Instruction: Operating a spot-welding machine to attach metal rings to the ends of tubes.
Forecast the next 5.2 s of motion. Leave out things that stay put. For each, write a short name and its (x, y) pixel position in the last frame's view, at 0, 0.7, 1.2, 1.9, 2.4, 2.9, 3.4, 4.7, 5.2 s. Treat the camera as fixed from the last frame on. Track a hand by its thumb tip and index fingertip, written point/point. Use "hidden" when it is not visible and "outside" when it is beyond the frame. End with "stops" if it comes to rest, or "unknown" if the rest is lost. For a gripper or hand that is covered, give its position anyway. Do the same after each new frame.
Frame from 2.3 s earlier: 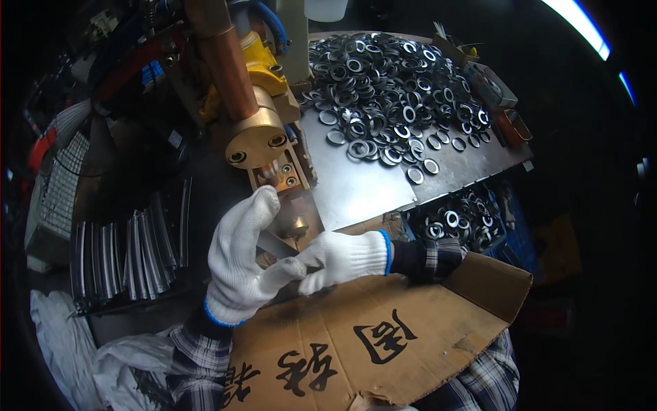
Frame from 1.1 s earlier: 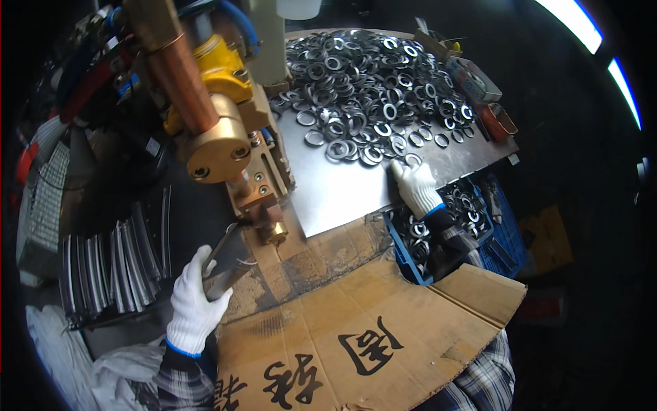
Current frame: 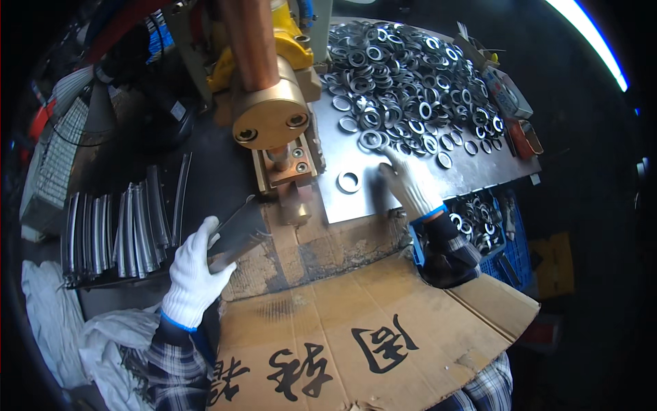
slotted metal tube assembly: (232, 238) (250, 203) (255, 204) (250, 205) (252, 206) (256, 209) (256, 205) (253, 204) (252, 201)
metal ring: (348, 182) (335, 173) (317, 190) (313, 191) (312, 189) (317, 188) (317, 186) (311, 187) (310, 190)
left hand: (228, 264)/(212, 216) (229, 214)/(232, 191) (234, 219)/(236, 199) (233, 224)/(239, 208) (235, 228)/(240, 206) (238, 226)/(240, 204) (233, 225)/(239, 203) (232, 223)/(240, 206) (227, 222)/(236, 206)
right hand: (381, 171)/(383, 154) (339, 190)/(335, 150) (316, 200)/(308, 157) (315, 203)/(303, 169) (312, 206)/(305, 184) (309, 204)/(308, 180) (312, 205)/(317, 188) (305, 206)/(312, 199) (302, 213)/(323, 204)

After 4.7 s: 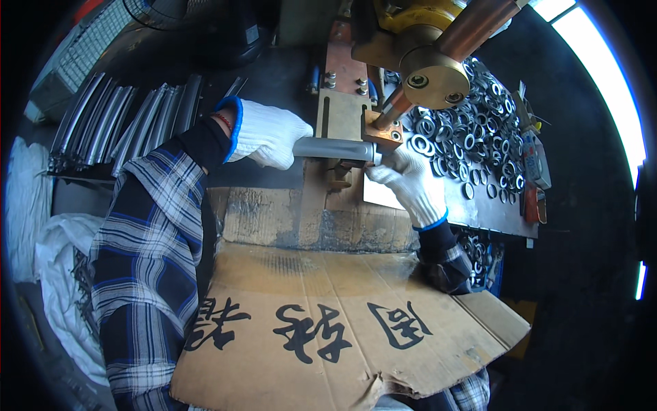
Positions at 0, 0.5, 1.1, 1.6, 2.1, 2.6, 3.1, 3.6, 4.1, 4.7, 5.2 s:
slotted metal tube assembly: (311, 147) (312, 144) (313, 145) (312, 144) (312, 145) (312, 145) (311, 145) (311, 144) (309, 140) (313, 146) (321, 157)
left hand: (283, 156)/(293, 144) (279, 152)/(290, 142) (281, 152)/(291, 144) (278, 151)/(288, 145) (278, 152)/(287, 145) (276, 152)/(286, 145) (276, 152)/(285, 149) (276, 151)/(284, 148) (291, 171)/(293, 147) (281, 160)/(313, 115) (289, 165)/(297, 140)
right hand: (367, 169)/(374, 166) (361, 174)/(383, 175) (362, 176)/(367, 157) (361, 170)/(382, 176) (360, 173)/(385, 179) (364, 166)/(385, 169) (353, 175)/(383, 172) (355, 176)/(371, 125) (358, 182)/(381, 120) (409, 159)/(418, 119) (371, 174)/(372, 156)

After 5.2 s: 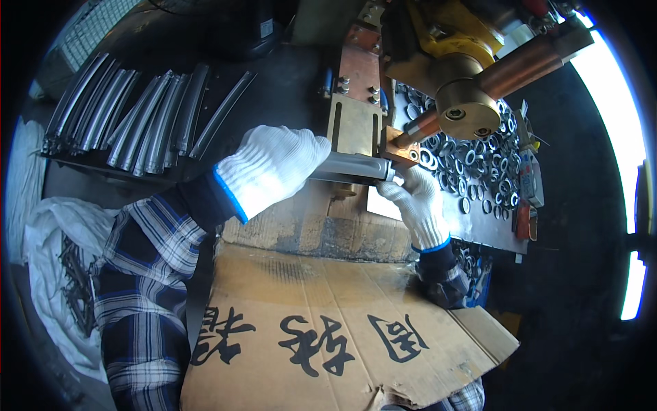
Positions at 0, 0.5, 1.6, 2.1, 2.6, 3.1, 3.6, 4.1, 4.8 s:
slotted metal tube assembly: (331, 166) (331, 173) (328, 219) (340, 212) (347, 218) (359, 226) (324, 230) (343, 183) (332, 166)
metal ring: (390, 173) (391, 176) (376, 221) (368, 216) (376, 220) (372, 227) (374, 225) (402, 195) (391, 178)
left hand: (297, 172)/(308, 147) (329, 186)/(311, 169) (336, 233)/(320, 210) (343, 226)/(327, 212) (360, 234)/(344, 215) (362, 239)/(351, 220) (314, 243)/(317, 217) (333, 195)/(346, 160) (325, 173)/(324, 135)
right hand: (378, 187)/(380, 170) (379, 192)/(385, 166) (368, 236)/(375, 196) (359, 232)/(365, 196) (366, 235)/(364, 201) (364, 242)/(365, 207) (363, 246)/(369, 202) (381, 213)/(398, 167) (377, 191)/(394, 194)

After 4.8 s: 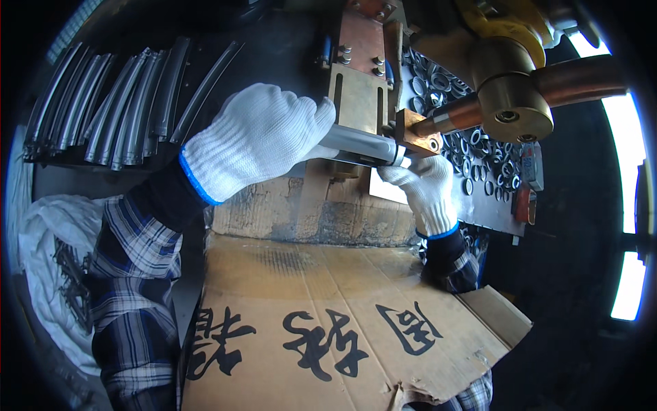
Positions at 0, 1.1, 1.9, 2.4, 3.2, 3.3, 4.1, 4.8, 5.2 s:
slotted metal tube assembly: (331, 141) (329, 139) (327, 140) (327, 141) (327, 141) (327, 141) (323, 139) (317, 169) (209, 183)
metal ring: (398, 154) (392, 158) (388, 164) (390, 166) (390, 164) (390, 164) (381, 166) (396, 185) (289, 93)
left hand: (324, 148)/(322, 105) (314, 144)/(315, 106) (314, 147)/(318, 105) (314, 148)/(319, 106) (315, 148)/(320, 105) (316, 148)/(320, 105) (322, 150)/(322, 108) (300, 176)/(325, 128) (187, 177)/(219, 198)
right hand: (381, 169)/(400, 172) (371, 170)/(378, 146) (372, 175)/(376, 148) (371, 178)/(384, 148) (372, 177)/(383, 134) (371, 177)/(383, 134) (376, 177)/(383, 134) (404, 184)/(429, 151) (404, 184)/(419, 154)

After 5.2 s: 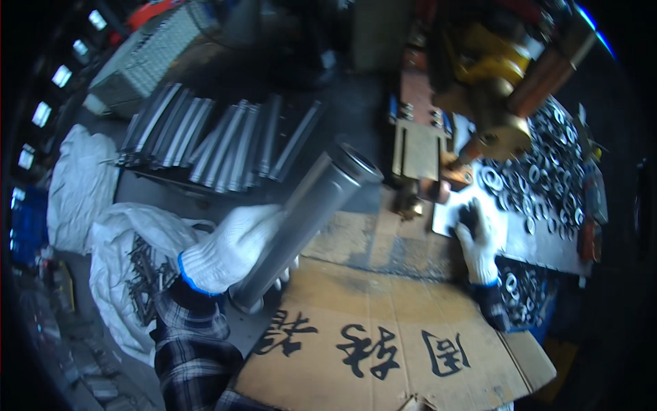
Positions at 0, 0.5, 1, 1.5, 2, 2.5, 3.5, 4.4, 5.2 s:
slotted metal tube assembly: (300, 224) (223, 234) (107, 267) hidden hidden hidden hidden hidden hidden
metal ring: (358, 162) (237, 142) (118, 241) hidden hidden hidden hidden hidden hidden
curved metal strip: (297, 139) (297, 139) (297, 139) (295, 138) (323, 144) (369, 197) (389, 189) (391, 185) (392, 182)
metal ring: hidden hidden hidden hidden (488, 182) (487, 179) (444, 202) stops
left hand: (284, 218)/(306, 235) (220, 220)/(254, 234) (117, 286)/(127, 273) (304, 161)/(293, 146) (295, 170)/(298, 154) (344, 217)/(348, 184) (364, 196)/(380, 169) (364, 191)/(379, 164) (364, 185)/(382, 157)
right hand: (464, 229)/(477, 202) (465, 229)/(477, 204) (462, 229)/(475, 206) (455, 233)/(464, 211) (483, 189)/(498, 171) (484, 184)/(496, 163) (442, 214)/(442, 188) (431, 214)/(437, 176) (430, 210)/(436, 211)

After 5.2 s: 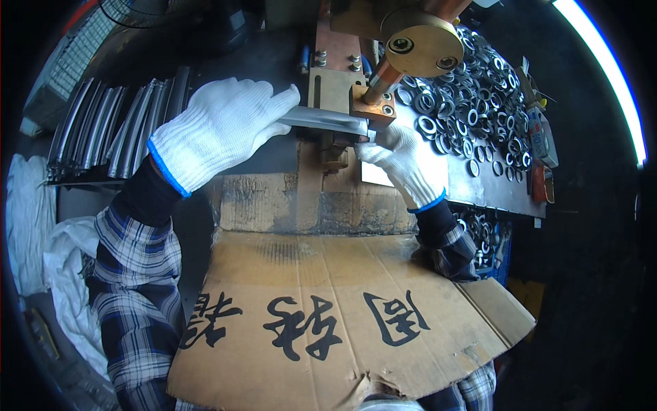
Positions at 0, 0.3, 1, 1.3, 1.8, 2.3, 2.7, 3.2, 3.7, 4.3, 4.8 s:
curved metal strip: (306, 117) (303, 121) (302, 122) (301, 120) (302, 120) (302, 123) (297, 124) (296, 131) (301, 147) (291, 142) (252, 130)
left hand: (275, 127)/(291, 92) (274, 132)/(285, 100) (276, 134)/(285, 101) (275, 134)/(285, 101) (276, 133)/(284, 101) (278, 137)/(285, 105) (265, 142)/(264, 112) (272, 153)/(262, 137) (269, 165)/(264, 146) (266, 144)/(272, 122) (208, 141)/(179, 110)
right hand: (357, 145)/(365, 146) (353, 147)/(367, 149) (354, 146)/(365, 140) (360, 148)/(361, 128) (356, 147)/(366, 143) (357, 148)/(349, 117) (361, 154)/(352, 119) (378, 150)/(371, 114) (393, 140)/(389, 108) (365, 157)/(369, 128) (362, 151)/(383, 149)

